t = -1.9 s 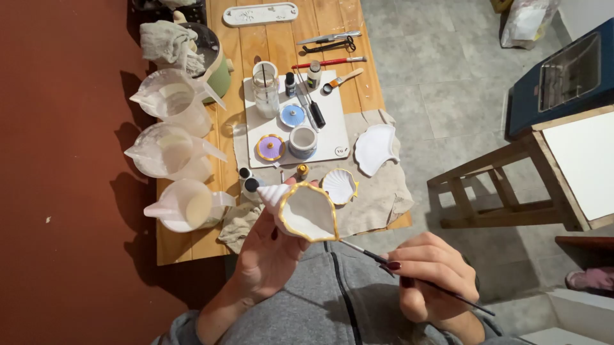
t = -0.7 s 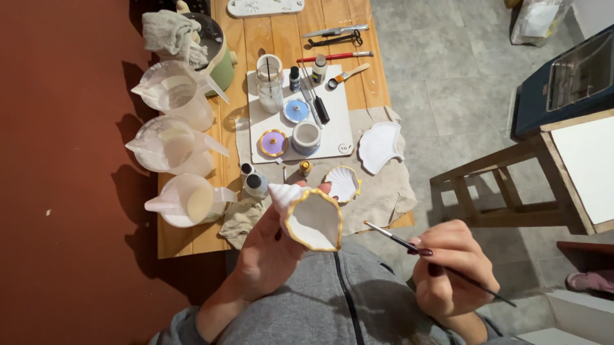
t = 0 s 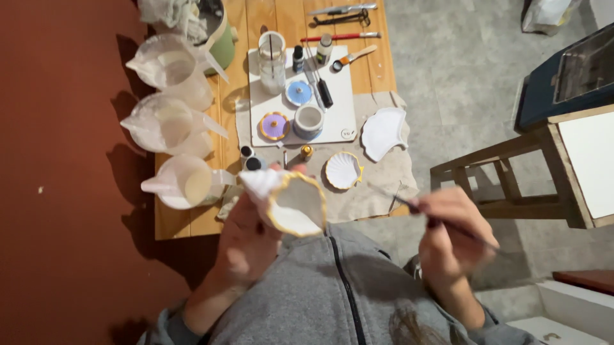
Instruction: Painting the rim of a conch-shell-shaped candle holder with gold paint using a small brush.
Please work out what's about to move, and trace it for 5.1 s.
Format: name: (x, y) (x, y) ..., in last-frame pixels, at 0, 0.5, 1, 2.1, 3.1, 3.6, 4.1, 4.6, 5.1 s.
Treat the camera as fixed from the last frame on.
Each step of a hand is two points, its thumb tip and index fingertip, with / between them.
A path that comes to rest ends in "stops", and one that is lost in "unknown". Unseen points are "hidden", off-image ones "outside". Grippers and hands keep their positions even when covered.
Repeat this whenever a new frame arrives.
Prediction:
white conch-shell candle holder with gold rim: (288, 201) (276, 200) (277, 196) (293, 224) (298, 209) (299, 211) (297, 219) stops
thin black-handled paintbrush: (436, 218) (333, 180) (332, 179) (437, 233) (411, 279) (409, 274) (406, 270) stops
left hand: (231, 255)/(275, 169) (254, 222)/(261, 181) (254, 216)/(263, 179) (257, 219)/(290, 201) (268, 222)/(286, 182) (271, 229)/(284, 187) (271, 244)/(280, 190) (266, 248)/(285, 188) (264, 252)/(284, 188)
right hand: (434, 220)/(428, 205) (326, 182)/(322, 178) (323, 182)/(318, 177) (425, 229)/(418, 223) (393, 269)/(382, 261) (391, 266)/(380, 258) (390, 262)/(378, 256) stops

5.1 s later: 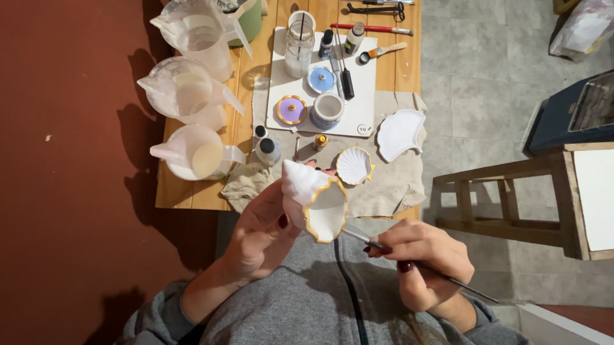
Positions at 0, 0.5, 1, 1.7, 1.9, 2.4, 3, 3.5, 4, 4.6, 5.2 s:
white conch-shell candle holder with gold rim: (316, 201) (316, 201) (316, 200) (313, 191) stops
thin black-handled paintbrush: (419, 265) (421, 265) (420, 269) (423, 262) (418, 256) (414, 254) (412, 258) (412, 259) (412, 261) stops
left hand: (283, 227)/(307, 168) (286, 224)/(308, 166) (287, 225)/(307, 166) (294, 212)/(302, 166) stops

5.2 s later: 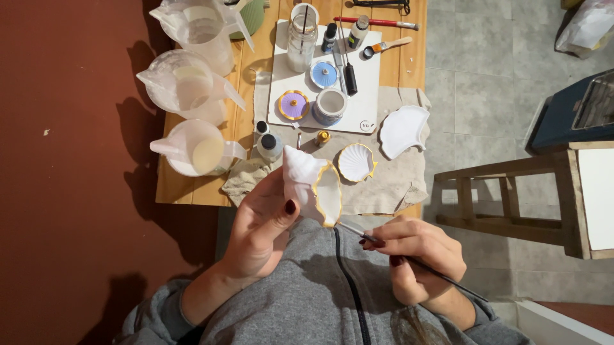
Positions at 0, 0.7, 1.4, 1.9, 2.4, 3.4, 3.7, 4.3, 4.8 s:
white conch-shell candle holder with gold rim: (312, 186) (311, 186) (309, 183) (317, 188) (318, 190) (318, 192) (318, 194) (316, 202) (318, 202)
thin black-handled paintbrush: (412, 262) (410, 263) (429, 264) (417, 265) (406, 266) (414, 267) (418, 261) (416, 234) (416, 234)
left hand: (292, 205)/(301, 161) (291, 205)/(301, 161) (272, 191)/(298, 167) (276, 188)/(304, 174) (279, 191)/(305, 176) (281, 193)/(306, 174) (277, 196)/(306, 177) (280, 204)/(310, 174) (279, 202)/(314, 174)
right hand: (396, 252)/(386, 243) (394, 255)/(384, 247) (415, 261)/(404, 249) (404, 257)/(393, 248) (387, 259)/(377, 252) (396, 255)/(386, 249) (401, 249)/(392, 245) (410, 236)/(396, 230) (413, 235)/(397, 229)

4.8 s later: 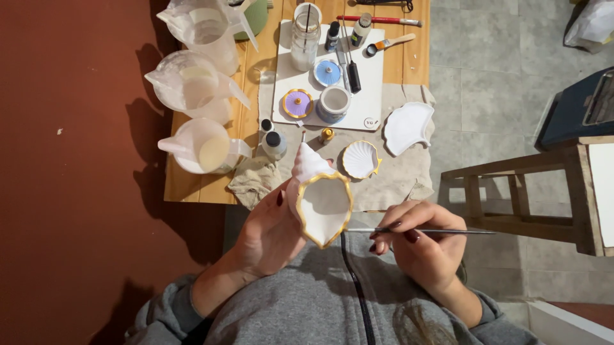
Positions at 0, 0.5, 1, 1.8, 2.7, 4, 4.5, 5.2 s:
white conch-shell candle holder with gold rim: (320, 198) (320, 200) (322, 203) (296, 189) (287, 178) (309, 206) stops
thin black-handled paintbrush: (419, 231) (425, 228) (427, 225) (394, 166) (341, 162) (442, 265) (424, 253) (424, 254)
left hand: (282, 199)/(317, 171) (281, 198)/(319, 173) (282, 203)/(317, 180) (253, 207)/(289, 165) (254, 185)/(279, 158) (278, 217)/(307, 170) (282, 224)/(297, 172) (281, 223)/(300, 171)
right hand: (416, 232)/(401, 226) (421, 231)/(404, 225) (420, 228)/(405, 222) (384, 167)/(380, 161) (334, 165)/(332, 161) (437, 256)/(423, 243) (423, 247)/(409, 234) (420, 247)/(405, 236)

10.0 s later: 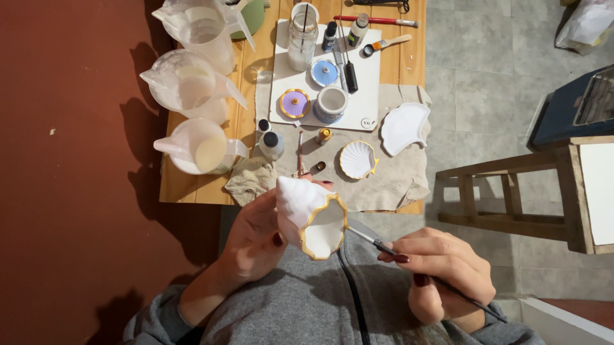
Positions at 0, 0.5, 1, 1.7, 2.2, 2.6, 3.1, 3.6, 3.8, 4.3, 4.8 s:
white conch-shell candle holder with gold rim: (311, 218) (310, 217) (310, 217) (311, 217) (311, 217) (310, 216) (305, 206) (308, 208) (312, 210) stops
thin black-handled paintbrush: (426, 273) (425, 274) (426, 274) (426, 278) (425, 280) (425, 283) (460, 249) (453, 219) (459, 217) (428, 243) (420, 254)
left hand: (281, 237)/(306, 180) (283, 235)/(306, 177) (282, 236)/(306, 178) (283, 235)/(306, 178) (283, 235)/(304, 179) (281, 234)/(303, 176) (275, 199)/(314, 177) (274, 195)/(321, 180) (281, 201)/(322, 185) (281, 209)/(315, 186) (282, 203)/(314, 180)
right hand: (422, 263)/(407, 255) (423, 266)/(409, 255) (424, 268)/(409, 256) (421, 274)/(408, 260) (420, 277)/(405, 262) (419, 286)/(406, 270) (461, 251)/(452, 231) (458, 221)/(447, 218) (456, 214)/(438, 211) (412, 241)/(398, 239) (398, 252)/(385, 250)

